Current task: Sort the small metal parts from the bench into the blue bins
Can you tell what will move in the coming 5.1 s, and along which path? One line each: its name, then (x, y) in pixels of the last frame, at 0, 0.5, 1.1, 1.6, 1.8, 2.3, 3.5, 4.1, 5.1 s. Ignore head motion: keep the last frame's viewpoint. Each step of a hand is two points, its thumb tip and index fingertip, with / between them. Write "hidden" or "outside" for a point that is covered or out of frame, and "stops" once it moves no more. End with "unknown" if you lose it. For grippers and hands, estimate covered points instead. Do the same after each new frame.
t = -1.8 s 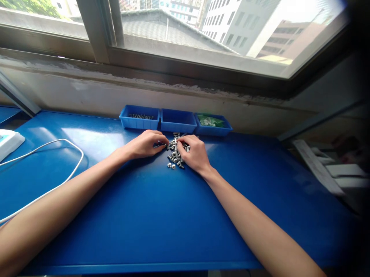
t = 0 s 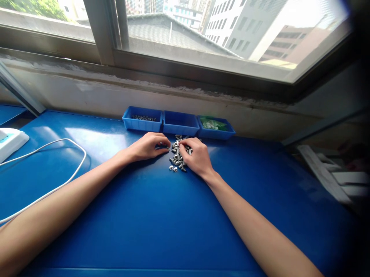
small dark screw: (170, 148) (171, 150) (172, 139) hidden hidden hidden hidden hidden hidden
left hand: (169, 149)/(171, 148) (170, 152)/(175, 148) (171, 139)/(171, 135) (163, 131)/(167, 128) (171, 149)/(176, 147) (168, 146)/(174, 144) (154, 115)/(155, 112) (166, 147)/(184, 138) (169, 142)/(173, 142)
right hand: (181, 145)/(178, 146) (181, 145)/(178, 146) (182, 145)/(178, 146) (181, 145)/(178, 146) (181, 145)/(178, 146) (181, 145)/(178, 146) (181, 145)/(177, 146) (190, 141)/(185, 135) (184, 145)/(180, 142)

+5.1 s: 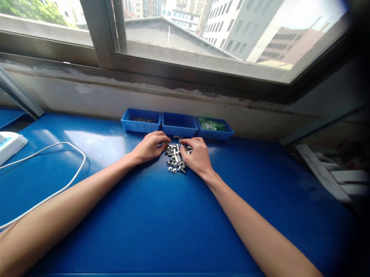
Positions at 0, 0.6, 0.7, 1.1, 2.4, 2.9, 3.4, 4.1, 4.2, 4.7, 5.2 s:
small dark screw: (168, 144) (161, 132) (159, 129) hidden hidden hidden hidden hidden hidden hidden hidden
small dark screw: hidden (160, 147) (160, 147) (160, 147) (165, 140) hidden hidden hidden hidden hidden hidden
small dark screw: hidden hidden hidden hidden hidden (166, 148) (170, 148) (163, 139) (160, 134) hidden hidden
left hand: (167, 144)/(171, 144) (163, 128)/(162, 126) (161, 125)/(160, 123) (162, 143)/(165, 139) (166, 143)/(165, 140) (157, 127)/(158, 119) (167, 151)/(173, 149) (163, 139)/(164, 134) (160, 133)/(160, 129) (160, 138)/(167, 133) (166, 151)/(170, 150)

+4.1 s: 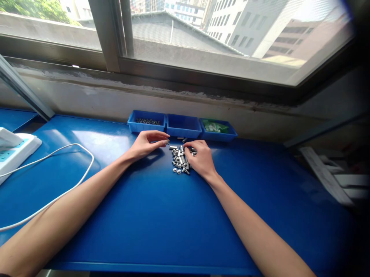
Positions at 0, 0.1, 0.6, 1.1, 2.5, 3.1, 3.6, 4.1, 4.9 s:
silver metal cylinder: (173, 147) (173, 147) (173, 147) (175, 149) (174, 141) (185, 126) stops
small dark screw: hidden hidden hidden hidden hidden (176, 153) (172, 146) (165, 131) hidden
left hand: (169, 142)/(169, 136) (166, 136)/(166, 131) (166, 140)/(173, 136) (171, 152)/(175, 152) (173, 143)/(172, 136) (174, 155)/(180, 153) (174, 147)/(174, 143) (167, 134)/(164, 132) (171, 147)/(179, 141)
right hand: (188, 148)/(183, 147) (188, 148)/(183, 148) (187, 148)/(183, 147) (187, 148)/(183, 148) (175, 145)/(174, 142) (197, 137)/(194, 130) (190, 145)/(185, 143) (187, 147)/(182, 145) (186, 147)/(182, 146)

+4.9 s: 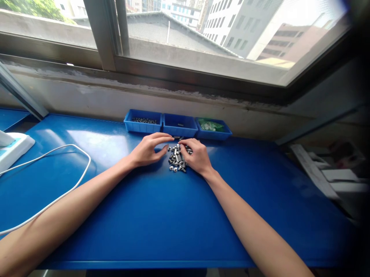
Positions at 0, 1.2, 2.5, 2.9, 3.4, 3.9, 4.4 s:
small dark screw: (169, 149) (157, 126) hidden hidden hidden hidden hidden
small dark screw: hidden hidden (170, 151) (170, 148) (156, 127) hidden hidden
left hand: (168, 146)/(175, 140) (159, 130)/(157, 127) (169, 152)/(174, 152) (167, 150)/(171, 150) (156, 129)/(157, 126) (166, 146)/(175, 139) (170, 158)/(171, 156)

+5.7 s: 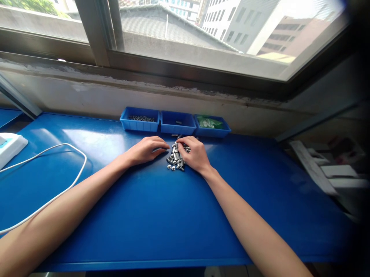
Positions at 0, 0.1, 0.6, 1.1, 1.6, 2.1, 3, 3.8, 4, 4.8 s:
small dark screw: hidden hidden hidden (174, 151) (170, 149) (167, 139) hidden hidden hidden hidden
left hand: (166, 150)/(170, 151) (165, 148)/(170, 148) (153, 125)/(160, 121) (170, 155)/(177, 152) (168, 151)/(173, 151) (166, 143)/(168, 140) (156, 130)/(160, 124) (167, 152)/(172, 149) (166, 147)/(170, 144) (157, 132)/(159, 127)

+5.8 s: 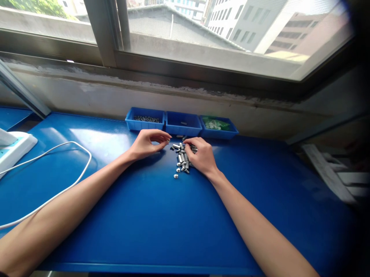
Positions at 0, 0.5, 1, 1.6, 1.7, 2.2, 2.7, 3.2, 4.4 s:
small dark screw: hidden hidden hidden hidden hidden (178, 158) (179, 157) (175, 148) hidden
left hand: (169, 143)/(171, 138) (159, 129)/(162, 118) (170, 151)/(174, 151) (171, 148)/(175, 146) (170, 146)/(174, 146) (167, 137)/(171, 135) (176, 160)/(181, 158) (176, 151)/(179, 147) (171, 144)/(175, 141)
right hand: (187, 145)/(183, 144) (187, 145)/(182, 145) (187, 145)/(182, 145) (186, 145)/(182, 145) (186, 145)/(181, 145) (186, 145)/(181, 145) (186, 146)/(181, 145) (186, 145)/(182, 146) (191, 122)/(192, 122)

